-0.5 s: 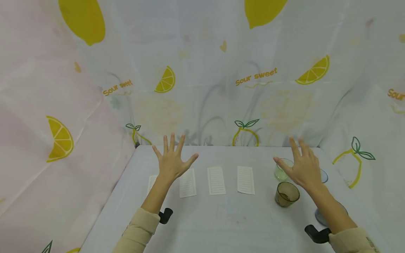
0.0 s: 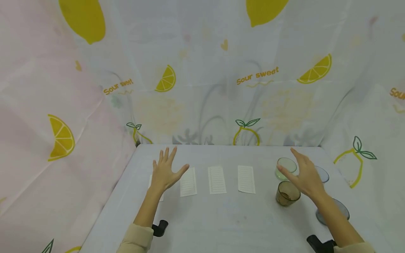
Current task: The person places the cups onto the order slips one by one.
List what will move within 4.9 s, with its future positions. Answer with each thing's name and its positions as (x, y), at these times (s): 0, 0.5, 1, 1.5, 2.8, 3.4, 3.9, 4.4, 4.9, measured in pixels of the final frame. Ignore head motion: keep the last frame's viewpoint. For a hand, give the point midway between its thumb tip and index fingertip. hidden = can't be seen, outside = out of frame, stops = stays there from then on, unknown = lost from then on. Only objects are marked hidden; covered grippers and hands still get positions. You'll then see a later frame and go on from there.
amber glass cup: (288, 194) (288, 194) (288, 194) (288, 194) (288, 193) (288, 193) (287, 193) (285, 191) (266, 180)
left hand: (178, 157) (169, 171) (166, 178) (149, 185) (147, 195) stops
right hand: (283, 158) (286, 174) (286, 183) (286, 189) (287, 191) (287, 191) (287, 191) (282, 189) (262, 178)

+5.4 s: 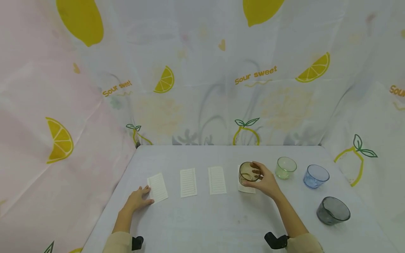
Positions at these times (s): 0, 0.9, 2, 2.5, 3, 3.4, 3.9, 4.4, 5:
amber glass cup: (250, 174) (230, 170) (211, 169) (201, 170) (190, 172) (180, 176) (171, 182) (167, 180) (163, 183)
right hand: (245, 173) (225, 170) (206, 169) (196, 170) (185, 172) (175, 177) (166, 182) (163, 182) (160, 184)

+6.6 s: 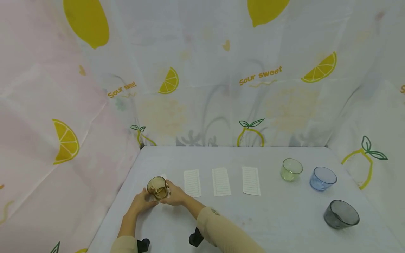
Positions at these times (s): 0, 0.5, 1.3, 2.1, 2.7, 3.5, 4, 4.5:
left hand: (150, 198) (149, 197) (148, 196) (150, 197) (149, 197) (146, 188) (156, 179) (176, 183)
right hand: (159, 191) (159, 192) (198, 182) (294, 185) (342, 198) (351, 212) (348, 215) (346, 214)

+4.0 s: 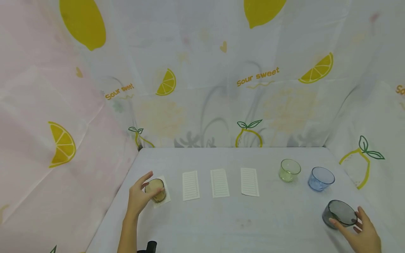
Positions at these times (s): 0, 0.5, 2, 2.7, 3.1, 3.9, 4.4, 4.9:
gray glass cup: (340, 214) (340, 214) (339, 214) (339, 214) (339, 214) (337, 213) (331, 206) (320, 201)
left hand: (154, 181) (174, 184) (181, 189) stops
right hand: (346, 215) (344, 214) (344, 214) (343, 215) (343, 215) (338, 213) (333, 205) (320, 201)

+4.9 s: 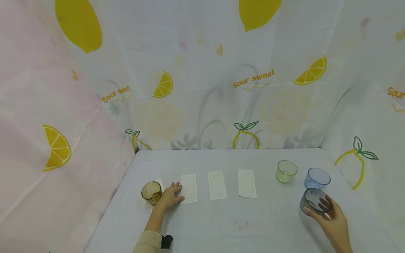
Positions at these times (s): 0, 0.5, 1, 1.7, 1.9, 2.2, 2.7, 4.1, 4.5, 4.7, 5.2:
gray glass cup: (316, 202) (302, 196) (289, 194) (277, 188) (273, 186) (268, 184) (260, 180) (240, 173) (233, 172) (230, 172) (219, 173)
right hand: (316, 202) (301, 197) (287, 194) (275, 189) (271, 187) (266, 185) (258, 181) (237, 174) (231, 173) (227, 173) (215, 174)

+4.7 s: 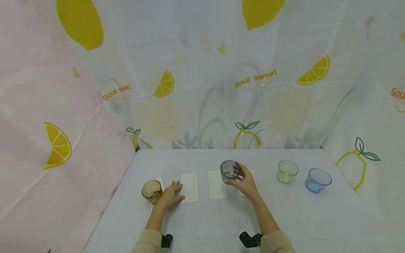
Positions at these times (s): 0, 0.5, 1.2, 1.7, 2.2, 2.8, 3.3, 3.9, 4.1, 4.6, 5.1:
gray glass cup: (230, 171) (219, 173) (204, 176) (196, 179) (190, 181) (186, 183) stops
right hand: (228, 172) (216, 174) (201, 178) (193, 181) (186, 183) (183, 184) (183, 184) (196, 184) (204, 183) (242, 178) (285, 172)

